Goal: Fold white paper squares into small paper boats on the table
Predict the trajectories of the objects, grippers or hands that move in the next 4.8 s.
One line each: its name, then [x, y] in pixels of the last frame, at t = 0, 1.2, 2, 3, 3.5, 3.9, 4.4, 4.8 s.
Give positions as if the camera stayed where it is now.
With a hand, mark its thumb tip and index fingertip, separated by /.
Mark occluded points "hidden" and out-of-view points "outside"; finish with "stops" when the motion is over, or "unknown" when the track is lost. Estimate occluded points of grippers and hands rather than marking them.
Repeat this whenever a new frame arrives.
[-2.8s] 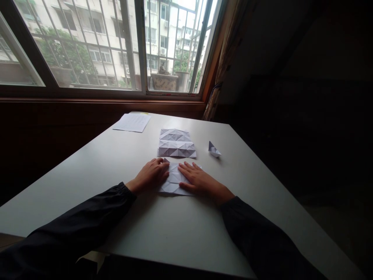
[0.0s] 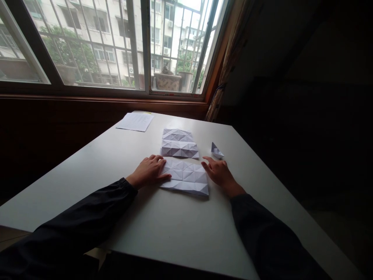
left hand: [171, 176]/[167, 164] [177, 173]/[182, 168] [165, 168]/[168, 165] [163, 172]/[172, 164] [169, 175]/[178, 168] [174, 175]/[176, 171] stops
right hand: [202, 163]/[203, 158] [190, 179]/[191, 157] [199, 168]/[201, 159] [184, 187]/[180, 171] [184, 187]/[178, 173] [183, 187]/[178, 172] [189, 177]/[187, 166] [194, 171]/[196, 162]

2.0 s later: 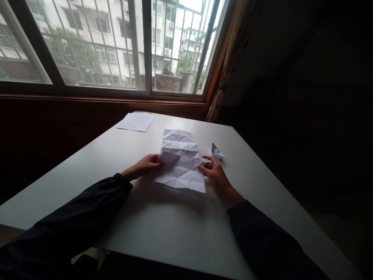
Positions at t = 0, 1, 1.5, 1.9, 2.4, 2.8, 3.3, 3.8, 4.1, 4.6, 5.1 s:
left hand: [164, 166]/[167, 163] [162, 170]/[171, 163] [169, 173]/[177, 167] [173, 173]/[176, 170] [173, 176]/[177, 167] [173, 176]/[176, 169] [174, 176]/[179, 168] [174, 175]/[179, 167] [173, 176]/[179, 168] [172, 178]/[178, 169] [171, 178]/[179, 163]
right hand: [199, 167]/[201, 158] [184, 185]/[180, 170] [183, 186]/[177, 171] [182, 185]/[177, 171] [189, 175]/[187, 165] [194, 170]/[195, 161] [195, 168]/[196, 152] [185, 182]/[178, 171] [184, 183]/[178, 171] [182, 188]/[178, 175] [178, 189]/[178, 175]

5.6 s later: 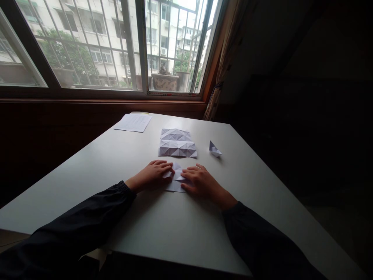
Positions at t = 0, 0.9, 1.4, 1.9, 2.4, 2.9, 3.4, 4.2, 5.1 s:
left hand: [172, 179]/[174, 173] [169, 183]/[168, 173] [165, 174]/[164, 174] [168, 174]/[172, 174] [175, 176]/[170, 172] [176, 176]/[177, 169] [176, 176]/[179, 168] [175, 176]/[178, 173] [163, 175]/[169, 166]
right hand: [182, 186]/[179, 177] [186, 186]/[183, 175] [190, 177]/[187, 170] [189, 178]/[184, 174] [183, 177]/[183, 173] [185, 177]/[182, 172] [184, 170]/[183, 171] [180, 177]/[181, 170] [192, 177]/[188, 170]

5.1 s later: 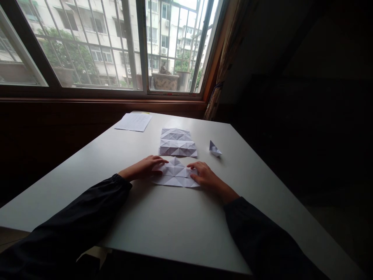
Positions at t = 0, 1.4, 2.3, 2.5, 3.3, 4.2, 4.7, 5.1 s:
creased white paper sheet: [176, 173] [178, 176] [177, 172] [178, 171] [177, 166] [183, 163] [182, 163] [174, 168]
left hand: [162, 173]/[169, 164] [164, 176]/[178, 174] [162, 173]/[166, 174] [162, 174]/[160, 176] [165, 169]/[173, 166] [169, 167]/[177, 162] [168, 170]/[177, 151] [168, 162]/[171, 157]
right hand: [192, 175]/[187, 168] [191, 179]/[184, 175] [193, 177]/[189, 176] [195, 177]/[192, 176] [192, 173]/[186, 169] [195, 166]/[194, 157] [188, 163]/[194, 153] [186, 171]/[180, 161]

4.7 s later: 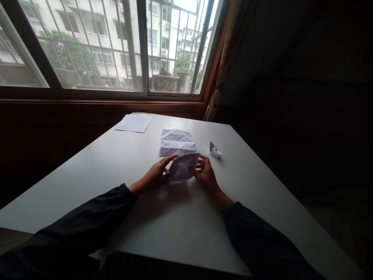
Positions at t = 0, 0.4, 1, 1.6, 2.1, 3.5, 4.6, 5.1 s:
creased white paper sheet: [182, 167] [175, 172] [175, 170] [177, 166] [176, 162] [177, 169] [179, 172] [181, 172]
left hand: [169, 174]/[178, 156] [169, 166]/[172, 161] [166, 158]/[170, 162] [174, 173]/[174, 169] [175, 175]/[175, 165] [174, 178]/[176, 164] [177, 174]/[180, 168] [177, 176]/[182, 169]
right hand: [189, 168]/[195, 157] [187, 175]/[181, 166] [185, 179]/[181, 170] [186, 174]/[183, 170] [189, 172]/[183, 162] [182, 183]/[181, 182] [186, 176]/[180, 174] [188, 172]/[186, 164]

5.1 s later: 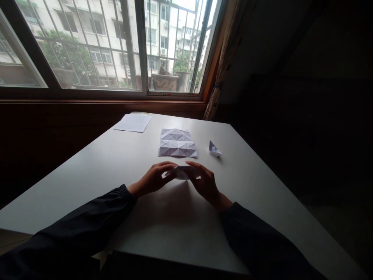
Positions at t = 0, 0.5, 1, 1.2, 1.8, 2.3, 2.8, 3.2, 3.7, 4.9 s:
creased white paper sheet: [181, 172] [179, 181] [178, 183] [176, 185] [176, 190] [175, 190] [176, 189] [176, 184] [176, 179] [177, 178]
left hand: [177, 176]/[182, 169] [176, 173]/[180, 170] [175, 173]/[178, 171] [176, 171]/[177, 169] [175, 174]/[176, 173] [174, 169]/[178, 172] [175, 171]/[178, 165] [173, 168]/[175, 161] [173, 165]/[173, 165] [171, 175]/[175, 176]
right hand: [188, 172]/[186, 164] [182, 178]/[182, 168] [183, 176]/[182, 173] [184, 177]/[178, 168] [182, 179]/[174, 171] [182, 179]/[174, 171] [180, 180]/[173, 171] [183, 173]/[180, 167] [187, 170]/[182, 165] [185, 174]/[182, 169]

